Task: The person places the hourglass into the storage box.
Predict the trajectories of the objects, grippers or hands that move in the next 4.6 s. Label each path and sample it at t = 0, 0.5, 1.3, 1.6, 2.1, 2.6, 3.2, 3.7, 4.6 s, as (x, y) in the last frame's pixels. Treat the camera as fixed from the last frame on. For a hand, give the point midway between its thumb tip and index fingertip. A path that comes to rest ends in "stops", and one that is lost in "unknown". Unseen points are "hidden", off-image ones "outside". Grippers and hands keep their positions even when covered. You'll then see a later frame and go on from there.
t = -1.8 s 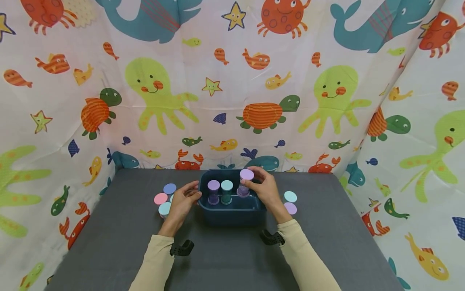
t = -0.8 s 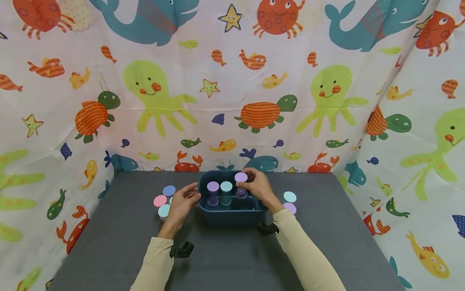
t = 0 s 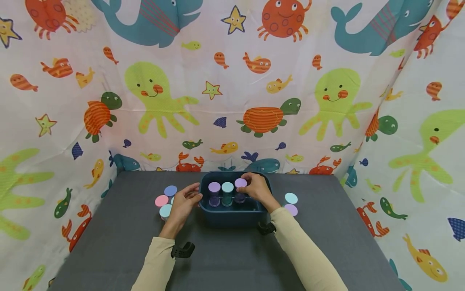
right hand: (241, 183) (242, 186) (243, 182) (246, 182) (251, 181) (263, 181) (280, 184) (291, 189) (298, 208)

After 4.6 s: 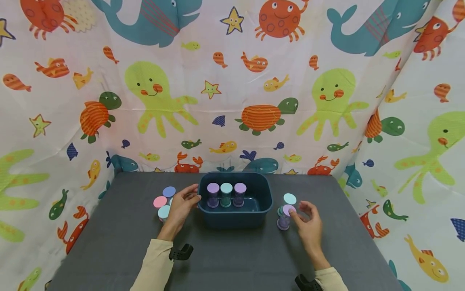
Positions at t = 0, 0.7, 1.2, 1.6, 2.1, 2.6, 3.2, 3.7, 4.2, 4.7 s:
purple hourglass: (286, 217) (286, 217) (286, 217) (285, 219) (287, 220) (291, 214) (293, 198) (286, 191) (273, 184) (258, 182)
right hand: (296, 205) (292, 209) (288, 210) (288, 210) (291, 211) (295, 205) (298, 191) (291, 182) (279, 175) (263, 173)

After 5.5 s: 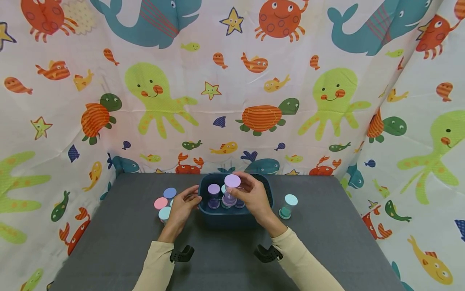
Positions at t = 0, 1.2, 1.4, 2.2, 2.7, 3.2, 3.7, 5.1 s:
purple hourglass: (231, 190) (216, 203) (215, 204) (213, 208) stops
right hand: (233, 181) (216, 199) (215, 201) (214, 206) (213, 205) (217, 201) (231, 196) (281, 184)

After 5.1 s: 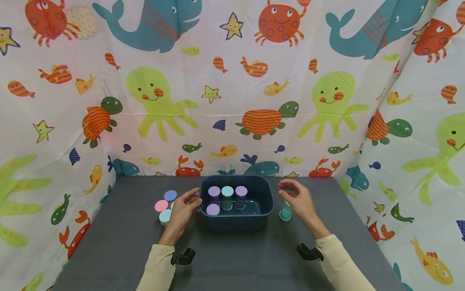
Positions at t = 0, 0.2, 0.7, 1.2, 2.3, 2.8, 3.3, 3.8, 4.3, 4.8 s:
teal hourglass: (287, 209) (287, 209) (287, 209) (287, 209) (288, 209) (288, 209) (288, 209) (288, 208) (290, 203) (290, 195)
right hand: (281, 186) (286, 186) (292, 189) (292, 195) (291, 200) (291, 200) (290, 200) (290, 199) (292, 194) (292, 186)

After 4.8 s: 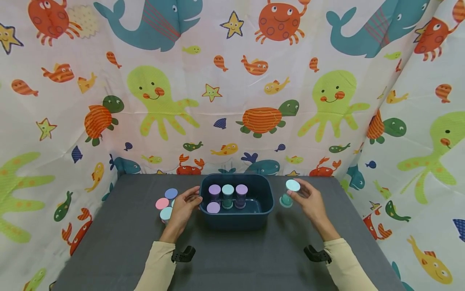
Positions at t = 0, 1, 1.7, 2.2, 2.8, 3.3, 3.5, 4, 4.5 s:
teal hourglass: (290, 193) (288, 187) (278, 187) (267, 186) (259, 187) (252, 190) (249, 191) (242, 194) (237, 198)
right hand: (292, 184) (290, 177) (281, 177) (270, 177) (261, 178) (252, 182) (250, 183) (245, 187) (238, 191)

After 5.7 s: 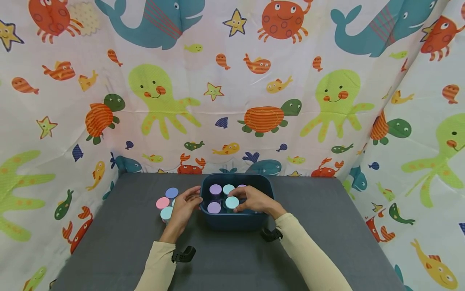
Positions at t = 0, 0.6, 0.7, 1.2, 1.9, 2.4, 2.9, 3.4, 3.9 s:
right hand: (233, 204) (231, 207) (230, 208) (230, 208) (241, 194) (266, 180) (275, 182) (275, 186) (274, 188)

